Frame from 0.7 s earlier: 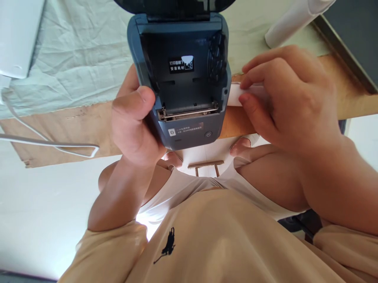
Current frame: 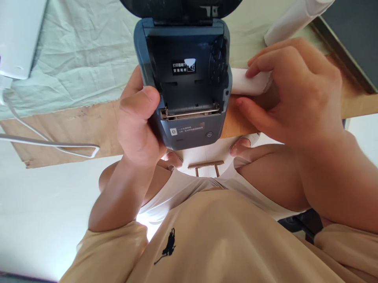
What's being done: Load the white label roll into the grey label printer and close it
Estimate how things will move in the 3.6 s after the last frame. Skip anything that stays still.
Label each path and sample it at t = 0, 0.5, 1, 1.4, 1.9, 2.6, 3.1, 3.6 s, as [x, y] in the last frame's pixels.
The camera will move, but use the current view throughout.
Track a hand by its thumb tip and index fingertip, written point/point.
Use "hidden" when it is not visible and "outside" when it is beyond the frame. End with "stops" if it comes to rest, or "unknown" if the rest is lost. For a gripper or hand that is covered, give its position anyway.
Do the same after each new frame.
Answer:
white label roll: [249, 82] [258, 81] [260, 81] [263, 81] [260, 88] [262, 85] [256, 88] [255, 87]
right hand: [246, 100]/[244, 79] [250, 98]/[241, 73] [256, 93]/[234, 62] [258, 99]/[245, 37] [243, 92]/[240, 76] [252, 102]/[253, 83] [250, 100]/[252, 90] [253, 100]/[245, 88]

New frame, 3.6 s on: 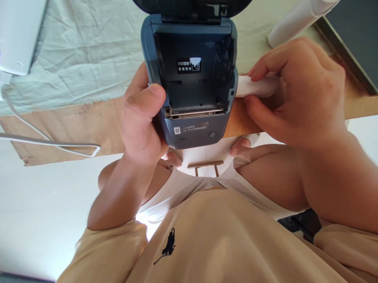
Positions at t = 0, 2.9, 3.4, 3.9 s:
grey label printer: [190, 82] [205, 89] [209, 88] [204, 88]
white label roll: [258, 86] [208, 101] [213, 130] [204, 127]
left hand: [144, 34]/[191, 47] [193, 139]/[160, 34] unknown

